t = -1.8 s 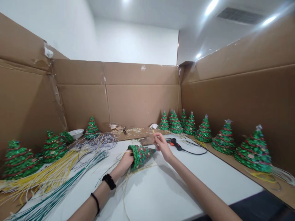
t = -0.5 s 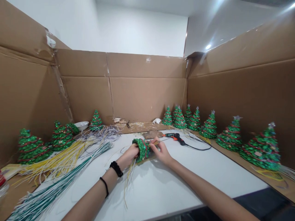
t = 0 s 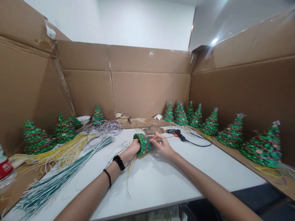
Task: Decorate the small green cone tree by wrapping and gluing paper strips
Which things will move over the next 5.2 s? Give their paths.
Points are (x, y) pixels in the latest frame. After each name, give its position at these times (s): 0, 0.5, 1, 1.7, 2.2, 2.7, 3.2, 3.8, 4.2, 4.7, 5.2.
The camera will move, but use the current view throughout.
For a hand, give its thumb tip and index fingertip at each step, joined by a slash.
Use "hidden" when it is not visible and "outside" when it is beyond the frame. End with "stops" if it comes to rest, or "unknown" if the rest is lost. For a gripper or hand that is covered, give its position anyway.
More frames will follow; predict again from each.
wooden-handled awl: (156, 139) (156, 140) (156, 138) (155, 134) (167, 129) (157, 140) (156, 143) (156, 143) (174, 135) (169, 138) (166, 143)
right hand: (151, 139)/(154, 142) (150, 141)/(152, 143) (152, 138)/(154, 141) (159, 130)/(157, 136) (167, 125)/(166, 123) (150, 138)/(152, 138) (148, 143)/(151, 139) (148, 144)/(151, 139) (162, 128)/(164, 141) (160, 131)/(159, 144) (154, 135)/(156, 148)

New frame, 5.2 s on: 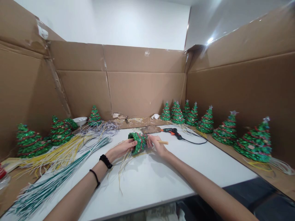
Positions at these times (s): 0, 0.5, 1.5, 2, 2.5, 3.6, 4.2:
small green cone tree: (140, 143) (140, 142) (141, 139) (141, 139) (132, 132) stops
wooden-handled awl: (162, 142) (161, 143) (162, 148) (153, 149) (143, 151) (148, 134) (147, 134)
pale yellow paper strip: (121, 169) (121, 168) (121, 160) (120, 156) hidden (136, 160) (135, 149)
left hand: (138, 142)/(138, 145) (139, 142)/(140, 144) (139, 137)/(140, 141) (136, 135)/(133, 139) (128, 134)/(129, 131) (137, 138)/(136, 145) (138, 140)/(137, 145)
right hand: (150, 135)/(153, 147) (149, 135)/(153, 148) (150, 135)/(144, 135) unknown

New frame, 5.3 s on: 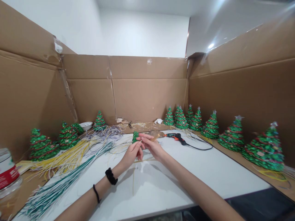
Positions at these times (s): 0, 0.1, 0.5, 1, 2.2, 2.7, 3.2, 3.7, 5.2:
small green cone tree: (136, 137) (136, 137) (136, 137) (136, 137) (136, 137) (136, 137) (136, 137) (136, 137) (140, 147)
wooden-handled awl: (153, 139) (152, 139) (152, 139) hidden (156, 139) (147, 147) (144, 147) (148, 144) (147, 144)
pale yellow paper strip: (135, 166) (132, 169) (139, 150) (141, 144) (145, 144) (139, 143) (138, 145) (141, 141) hidden
left hand: (142, 142)/(142, 149) (142, 142)/(142, 150) (142, 143)/(143, 149) (143, 144)/(143, 150) (142, 147)/(143, 153) (137, 143)/(137, 150) (138, 142)/(137, 150) (129, 140)/(132, 145) (140, 141)/(141, 147)
right hand: (141, 139)/(139, 136) (141, 139)/(138, 135) (142, 137)/(138, 135) (143, 137)/(141, 135) (156, 133)/(152, 125) (143, 143)/(140, 145) (141, 143)/(140, 147) (143, 142)/(142, 144) (143, 140)/(143, 143)

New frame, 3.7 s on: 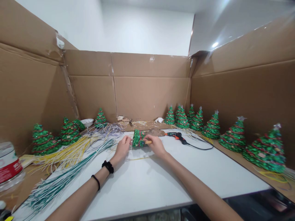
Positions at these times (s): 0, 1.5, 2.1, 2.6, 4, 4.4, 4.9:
small green cone tree: (140, 139) (140, 144) (139, 145) (139, 145) (142, 145) stops
wooden-handled awl: (148, 142) (147, 142) (144, 146) (143, 148) (148, 144) (146, 145) (149, 141)
left hand: (130, 138)/(132, 142) (140, 138)/(141, 145) (137, 139)/(136, 145) (139, 141)/(136, 145) (136, 143)/(139, 144) (137, 142)/(140, 145) (136, 141)/(137, 145)
right hand: (144, 140)/(143, 142) (144, 138)/(144, 141) (143, 139)/(143, 142) (145, 142)/(140, 141) (151, 138)/(145, 136) (145, 138)/(143, 137) (147, 136)/(147, 137)

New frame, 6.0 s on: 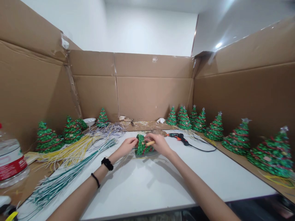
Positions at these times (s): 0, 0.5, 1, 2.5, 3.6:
wooden-handled awl: (149, 144) (150, 140) (150, 139) (143, 144) (179, 136)
left hand: (139, 140)/(137, 146) (141, 140)/(141, 146) (141, 144)/(141, 147) (141, 143)/(141, 146) (142, 143)/(145, 145)
right hand: (146, 139)/(145, 140) (147, 139)/(144, 140) (145, 139)/(143, 140) (145, 141)/(144, 142) (177, 136)/(183, 137)

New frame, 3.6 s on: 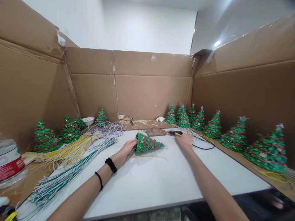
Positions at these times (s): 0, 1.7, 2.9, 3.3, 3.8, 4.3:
wooden-handled awl: (178, 134) (160, 136) (159, 134) (159, 134) (160, 135) (168, 131)
black and orange glue gun: (177, 133) (152, 131) (152, 128) (152, 129) (152, 129) (161, 126)
right hand: (176, 135)/(181, 136) (154, 134)/(154, 130) (155, 131)/(153, 126) (154, 131)/(153, 127) (154, 133)/(153, 128) (162, 129)/(162, 126)

